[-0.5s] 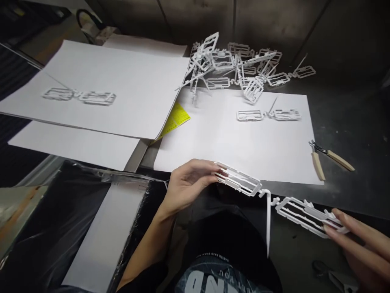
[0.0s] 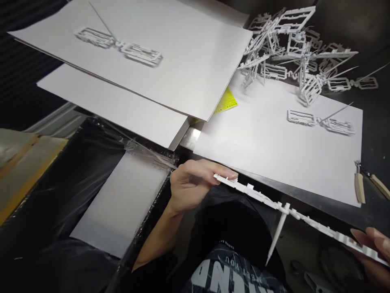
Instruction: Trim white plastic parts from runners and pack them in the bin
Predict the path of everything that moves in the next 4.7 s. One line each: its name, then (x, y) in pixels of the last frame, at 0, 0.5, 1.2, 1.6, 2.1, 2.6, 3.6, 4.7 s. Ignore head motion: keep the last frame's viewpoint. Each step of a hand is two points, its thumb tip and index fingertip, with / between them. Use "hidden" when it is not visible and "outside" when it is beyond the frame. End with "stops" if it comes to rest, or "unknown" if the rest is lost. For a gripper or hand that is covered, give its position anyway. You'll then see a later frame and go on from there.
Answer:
white plastic runner with frames: (286, 210) (292, 189) (320, 183) (327, 166) (331, 173) (330, 175) (324, 170) (320, 149)
beige-handled cutters: (366, 181) (366, 181) (366, 181) (339, 199) (323, 198) (324, 198) (320, 192) (304, 168)
left hand: (227, 182)/(215, 182) (242, 166)/(242, 168) (277, 187)/(281, 163) (278, 177)/(284, 155) (279, 183)/(291, 164) (280, 183)/(292, 165) (281, 178)/(288, 160) (213, 167)/(226, 156)

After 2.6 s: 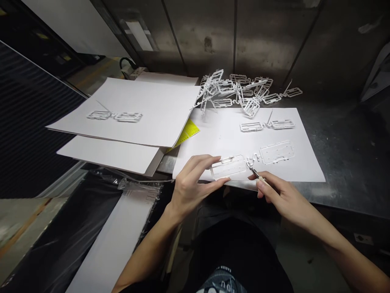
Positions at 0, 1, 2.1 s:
white plastic runner with frames: (253, 160) (253, 157) (265, 144)
beige-handled cutters: (260, 179) (261, 176) (260, 162)
left hand: (225, 176)/(220, 159) (228, 173)/(224, 157) (183, 182)/(192, 169)
right hand: (254, 179)/(250, 185) (253, 174)/(250, 183) (266, 167)/(261, 163)

